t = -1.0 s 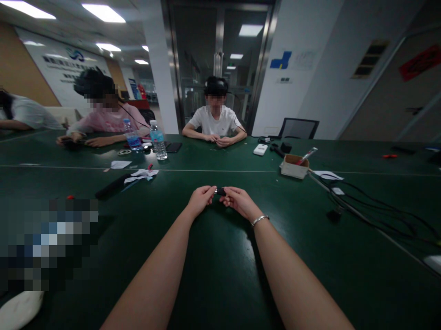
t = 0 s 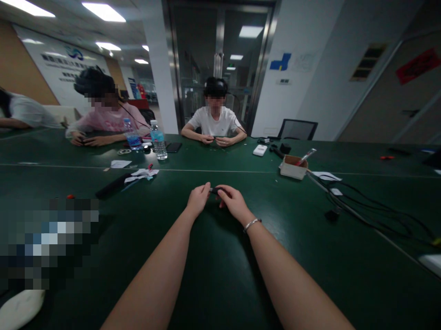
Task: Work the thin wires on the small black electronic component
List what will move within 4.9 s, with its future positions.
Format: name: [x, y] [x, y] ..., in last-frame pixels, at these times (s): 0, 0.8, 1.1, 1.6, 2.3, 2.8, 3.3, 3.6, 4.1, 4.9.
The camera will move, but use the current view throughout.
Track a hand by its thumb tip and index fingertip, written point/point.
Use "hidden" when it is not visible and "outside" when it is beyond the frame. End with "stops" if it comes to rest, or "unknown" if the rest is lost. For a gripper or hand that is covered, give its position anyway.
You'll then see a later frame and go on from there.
right hand: [218, 191]/[215, 187] [225, 184]/[224, 194] [225, 185]/[225, 194] [226, 185]/[224, 192] [225, 185]/[224, 192] [223, 190]/[220, 187] stops

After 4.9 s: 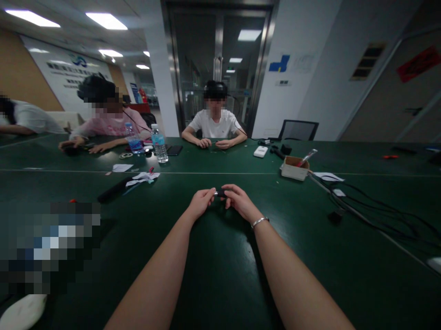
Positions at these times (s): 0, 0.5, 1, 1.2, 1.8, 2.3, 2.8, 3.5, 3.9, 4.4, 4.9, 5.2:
left hand: [215, 188]/[213, 200] [216, 188]/[212, 206] [216, 191]/[216, 204] [216, 191]/[218, 192] [216, 190]/[214, 193] [215, 188]/[214, 196] [213, 187]/[215, 199] [210, 185]/[215, 202] [213, 190]/[217, 201] [214, 191]/[213, 189] [217, 192]/[214, 193] [217, 191]/[214, 194]

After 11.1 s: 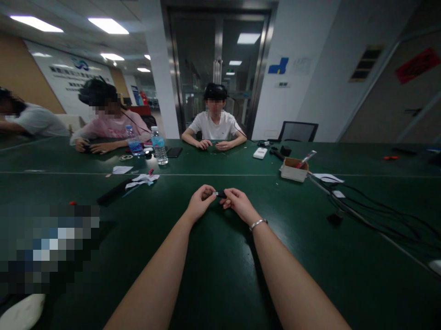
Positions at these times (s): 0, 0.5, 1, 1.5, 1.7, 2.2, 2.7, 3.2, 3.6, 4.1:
small black electronic component with thin wires: [220, 193] [220, 194] [219, 199] stops
left hand: [216, 195]/[215, 192] [215, 196]/[215, 191] [216, 192]/[211, 196] [216, 194]/[211, 194] [214, 194]/[214, 187] [214, 192]/[214, 190] [215, 192]/[212, 195] [215, 194]/[214, 193] [212, 191]/[207, 202] [211, 190]/[213, 187]
right hand: [224, 190]/[223, 193] [223, 191]/[223, 192] [215, 205]/[217, 198] [214, 204]/[213, 198] stops

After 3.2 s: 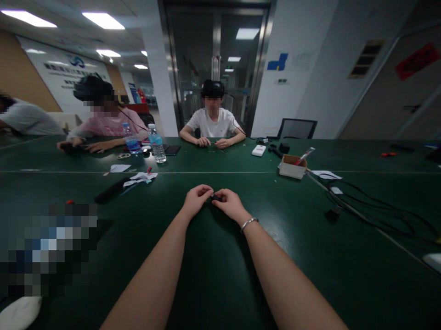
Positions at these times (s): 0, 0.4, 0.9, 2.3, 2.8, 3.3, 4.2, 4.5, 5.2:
small black electronic component with thin wires: [216, 197] [215, 201] [217, 198] [114, 212] hidden hidden [107, 223] stops
small black electronic component with thin wires: [331, 215] [331, 215] [331, 215] [331, 215] [298, 207] [222, 197] [218, 196] stops
left hand: [213, 191]/[213, 191] [210, 189]/[206, 200] [209, 188]/[212, 185] [124, 203]/[119, 206] [120, 209]/[107, 211] [120, 208]/[101, 209] [212, 196]/[213, 195] [212, 194]/[212, 195] [211, 191]/[211, 199]
right hand: [213, 202]/[214, 197] [211, 205]/[212, 201] [212, 203]/[213, 198] [317, 192]/[331, 191] [285, 196]/[285, 187] [219, 204]/[215, 195] [220, 199]/[217, 191] stops

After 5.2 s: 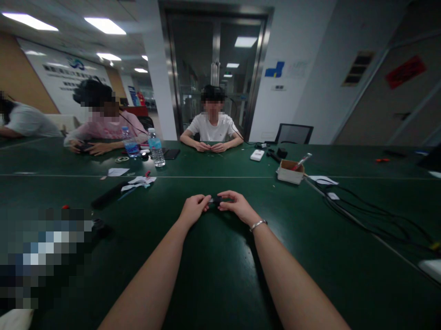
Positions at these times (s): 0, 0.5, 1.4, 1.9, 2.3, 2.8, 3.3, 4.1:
left hand: [210, 196]/[209, 204] [211, 195]/[209, 209] [211, 196]/[210, 203] [210, 195]/[211, 194] stops
right hand: [220, 205]/[218, 195] [219, 208]/[217, 198] [220, 196]/[219, 196] [220, 194]/[219, 196] [219, 196]/[219, 196] stops

